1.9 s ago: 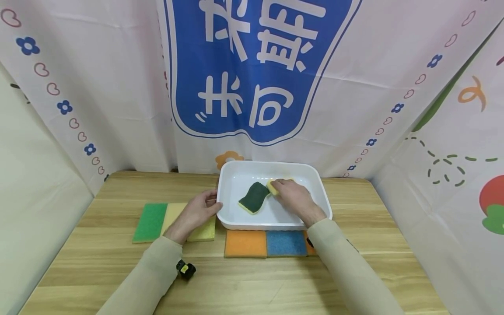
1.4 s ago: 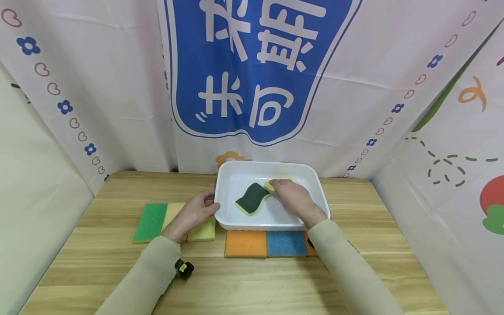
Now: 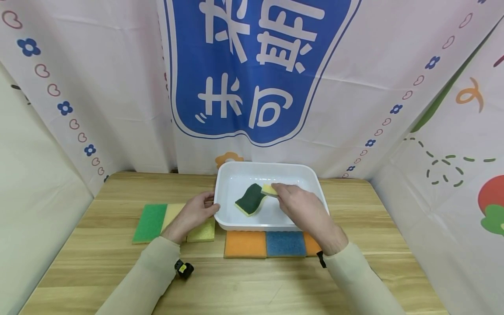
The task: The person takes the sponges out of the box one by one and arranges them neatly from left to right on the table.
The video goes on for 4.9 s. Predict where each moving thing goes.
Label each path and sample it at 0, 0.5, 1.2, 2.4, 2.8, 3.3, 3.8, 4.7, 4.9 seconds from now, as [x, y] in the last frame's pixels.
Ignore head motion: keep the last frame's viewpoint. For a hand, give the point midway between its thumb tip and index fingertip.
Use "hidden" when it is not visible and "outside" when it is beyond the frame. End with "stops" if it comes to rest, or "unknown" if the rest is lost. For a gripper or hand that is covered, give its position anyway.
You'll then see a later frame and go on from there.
yellow sponge: [273, 191] [268, 199] [261, 213] [245, 255] [245, 264] [243, 269] [247, 269] [244, 274] [245, 274]
right hand: [268, 192] [264, 201] [253, 219] [236, 258] [235, 267] [230, 273] [225, 278] [222, 274] [223, 270]

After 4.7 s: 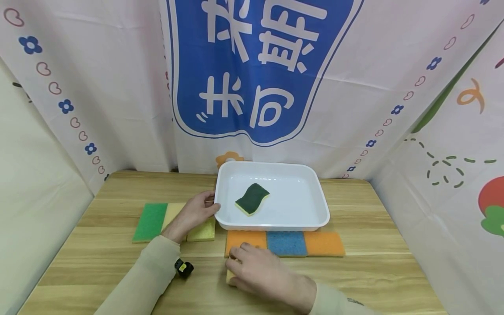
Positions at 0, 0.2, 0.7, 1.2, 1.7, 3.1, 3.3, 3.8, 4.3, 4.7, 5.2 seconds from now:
dark green and yellow sponge: [253, 199] [253, 199] [253, 199] [253, 199] [252, 200] [256, 208] [256, 208] [258, 208] [258, 206] [260, 203] [263, 205]
right hand: [222, 273] [224, 269] [231, 235] [238, 207] [241, 204] [244, 210] [245, 210] [245, 210] [246, 207] stops

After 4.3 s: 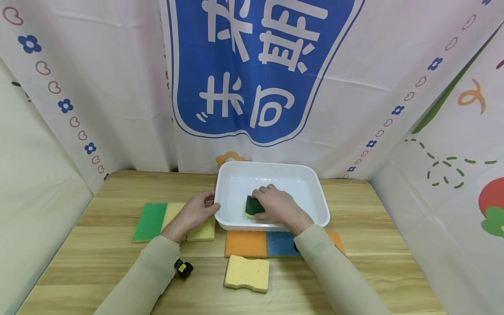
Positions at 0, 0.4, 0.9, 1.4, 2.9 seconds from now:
dark green and yellow sponge: [258, 206] [260, 203] [263, 205] [267, 214] [284, 261]
right hand: [246, 207] [248, 204] [250, 207] [255, 217] [272, 264]

